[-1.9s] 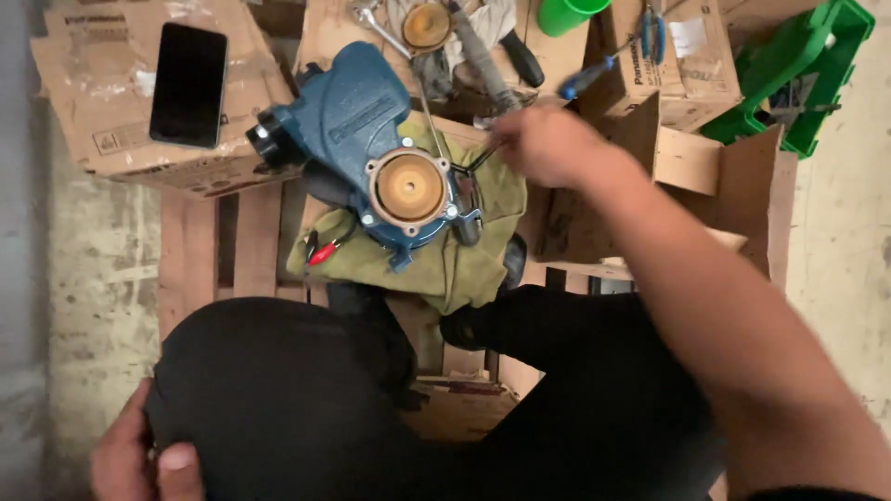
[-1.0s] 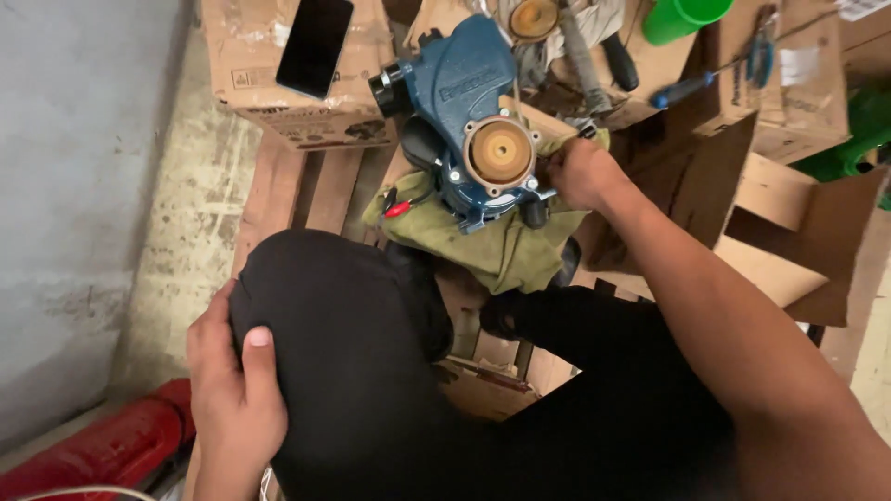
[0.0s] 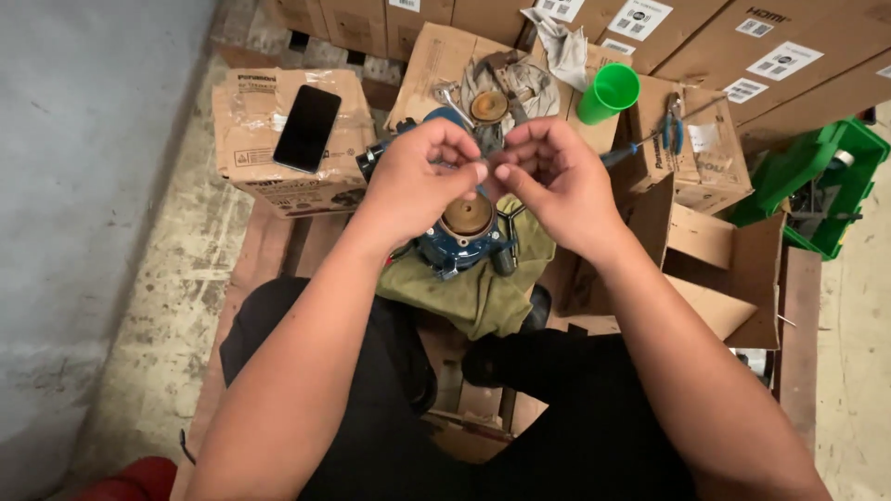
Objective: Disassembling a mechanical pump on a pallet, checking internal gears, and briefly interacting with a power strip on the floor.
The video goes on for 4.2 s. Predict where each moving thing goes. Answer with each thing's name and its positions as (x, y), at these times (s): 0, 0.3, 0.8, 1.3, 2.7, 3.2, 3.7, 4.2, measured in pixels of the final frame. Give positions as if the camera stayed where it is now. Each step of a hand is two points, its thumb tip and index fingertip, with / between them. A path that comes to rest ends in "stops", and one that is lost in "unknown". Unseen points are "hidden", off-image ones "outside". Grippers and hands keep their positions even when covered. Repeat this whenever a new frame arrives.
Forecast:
small piece of reddish-brown sandpaper: (494, 170) (491, 167) (482, 185) (471, 194) hidden hidden hidden hidden
left hand: (479, 169)/(475, 150) (472, 168)/(472, 155) (422, 145)/(415, 138) (418, 158)/(404, 139) stops
right hand: (499, 174)/(511, 135) (480, 194)/(491, 156) (493, 183)/(482, 174) (482, 190)/(469, 184) (471, 188)/(458, 176) (479, 185)/(462, 175) (480, 191)/(468, 179) (479, 193)/(467, 182)

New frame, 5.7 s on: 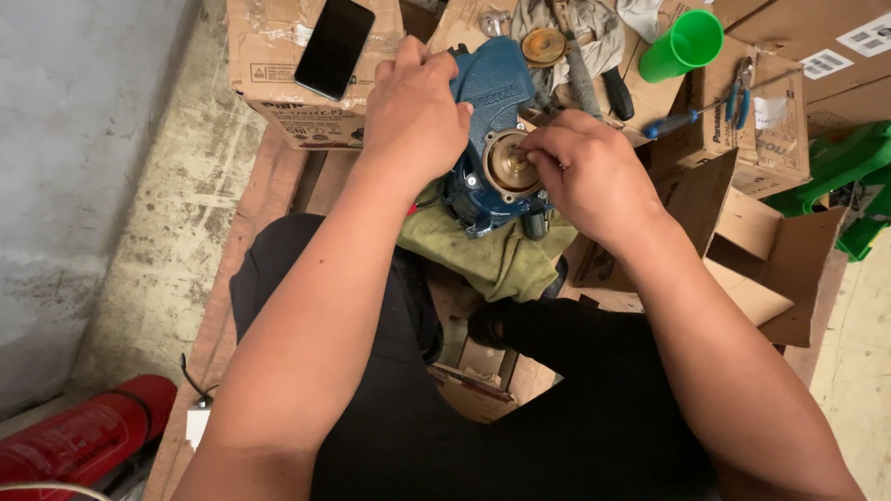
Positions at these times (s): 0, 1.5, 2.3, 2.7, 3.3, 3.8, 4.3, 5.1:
small piece of reddish-brown sandpaper: (526, 153) (522, 153) (523, 157) (523, 154) (526, 151) (525, 152) (525, 153) (556, 130)
left hand: (468, 103)/(452, 75) (468, 103)/(453, 76) (469, 103)/(452, 76) (470, 102)/(452, 75) (470, 104)/(452, 75) (470, 103)/(453, 76) (472, 103)/(453, 76) (536, 116)/(560, 93)
right hand: (538, 153)/(525, 145) (528, 150)/(524, 138) (531, 158)/(526, 146) (535, 154)/(528, 140) (537, 154)/(529, 140) (537, 154)/(528, 139) (536, 153)/(526, 140) (568, 127)/(565, 113)

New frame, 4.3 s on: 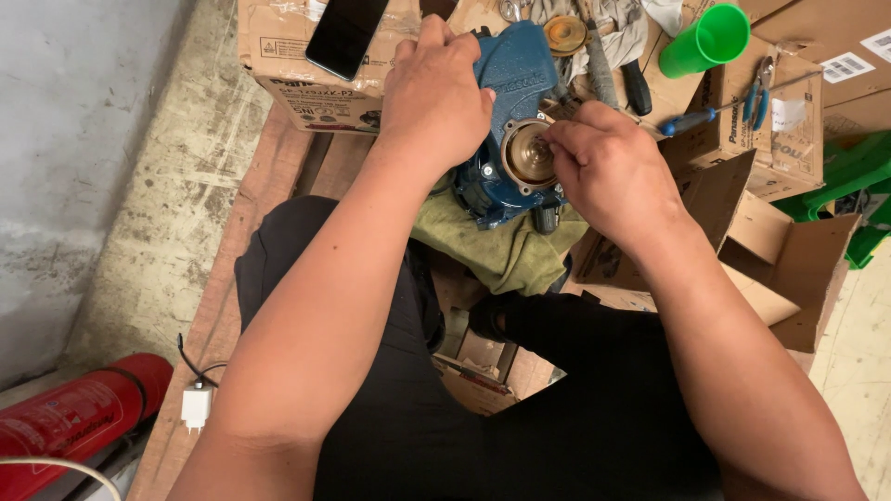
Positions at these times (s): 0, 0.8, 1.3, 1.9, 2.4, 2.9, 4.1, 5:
small piece of reddish-brown sandpaper: (544, 143) (583, 120) (608, 94) (638, 123) (624, 111) (610, 111) (556, 135) (551, 138)
left hand: (491, 88)/(473, 59) (564, 104)/(591, 81) (581, 113)/(576, 101) (590, 129)/(597, 103) (594, 113)/(586, 111) (586, 131)/(581, 118) (510, 80)/(498, 69) (510, 85)/(497, 77)
right hand: (555, 144)/(546, 129) (594, 117)/(592, 103) (606, 129)/(628, 92) (637, 128)/(655, 120) (604, 121)/(613, 88) (594, 125)/(609, 89) (567, 138)/(554, 125) (560, 137)/(547, 125)

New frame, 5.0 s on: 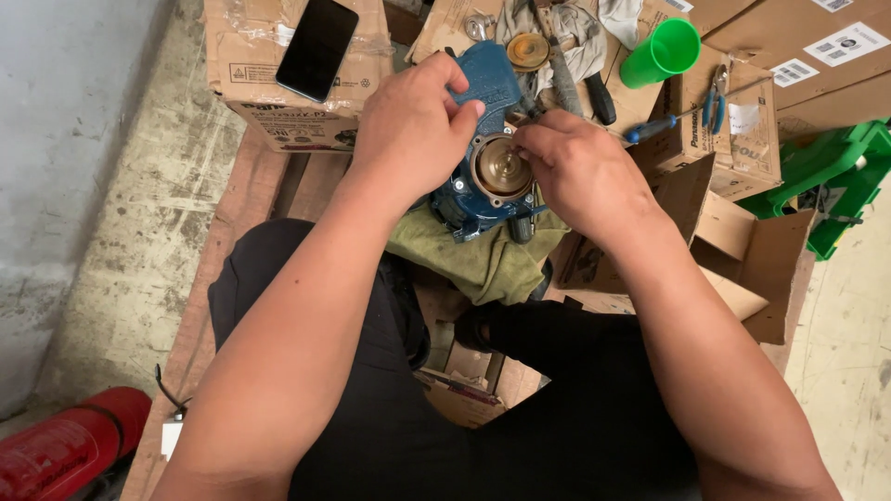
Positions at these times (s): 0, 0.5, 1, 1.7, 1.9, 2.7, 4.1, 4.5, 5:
right hand: (528, 150)/(515, 140) (528, 156)/(514, 148) (523, 155)/(510, 144) (517, 146)/(511, 135) (525, 143)/(519, 131) (548, 155)/(522, 144) (536, 150)/(514, 140) (527, 151)/(508, 138) (538, 151)/(520, 144)

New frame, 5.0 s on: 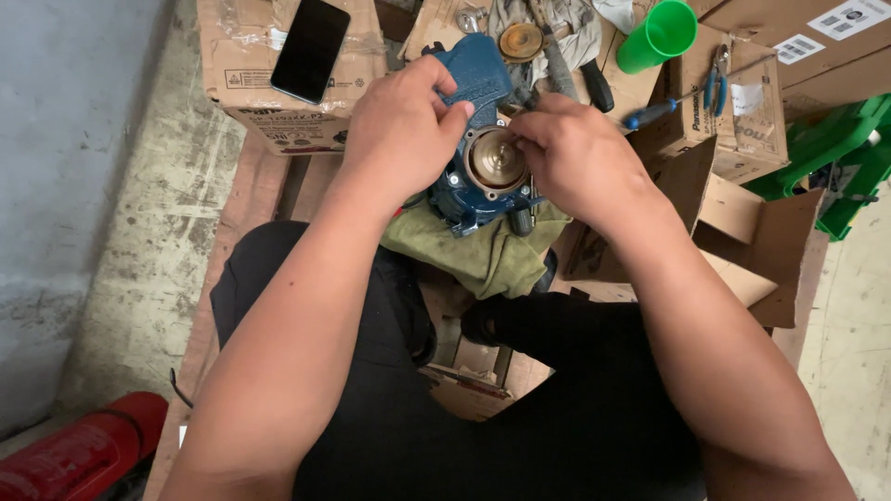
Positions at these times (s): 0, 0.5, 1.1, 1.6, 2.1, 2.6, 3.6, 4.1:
small piece of reddish-brown sandpaper: (515, 139) (527, 152) (526, 156) (554, 155) (549, 153) (543, 147) (520, 162) (518, 162)
right hand: (532, 142)/(513, 136) (542, 153)/(520, 150) (556, 144)/(522, 142) (539, 178)/(542, 146) (536, 171)/(532, 142) (533, 157)/(541, 139) (525, 141)/(529, 139) (524, 142)/(527, 142)

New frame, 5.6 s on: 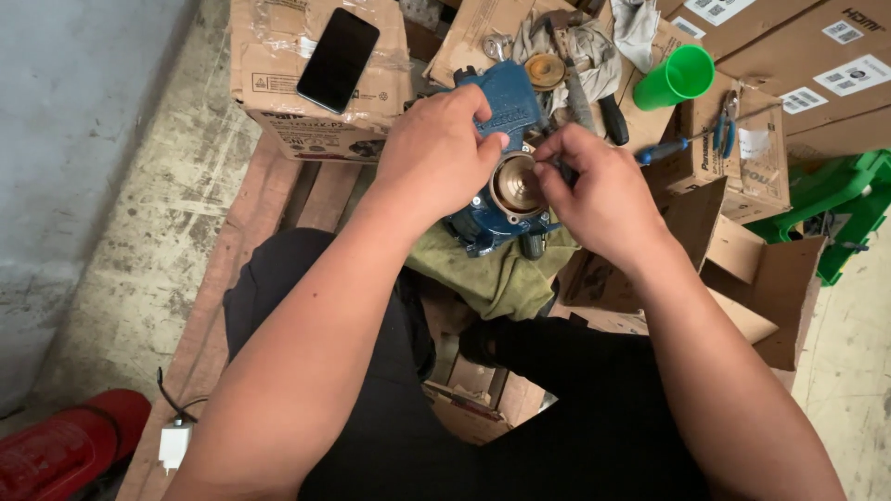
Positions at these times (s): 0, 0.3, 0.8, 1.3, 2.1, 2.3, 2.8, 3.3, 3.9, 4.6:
small piece of reddish-brown sandpaper: (548, 173) (550, 173) (551, 168) (553, 167) (562, 140) (538, 140) (527, 147) (525, 153) (524, 153) (521, 161)
left hand: (501, 135)/(484, 121) (499, 136)/(484, 121) (502, 135)/(484, 121) (501, 137)/(483, 121) (530, 157)/(538, 122) (519, 155)/(528, 131) (520, 160)/(521, 150) (517, 163)/(519, 153) (514, 160)/(516, 153) (514, 169)/(513, 162)
right hand: (545, 169)/(543, 161) (548, 167)/(546, 160) (545, 169)/(543, 161) (542, 165)/(536, 159) (551, 158)/(541, 134) (544, 165)/(537, 140) (542, 153)/(539, 148) (538, 157)/(534, 152) stops

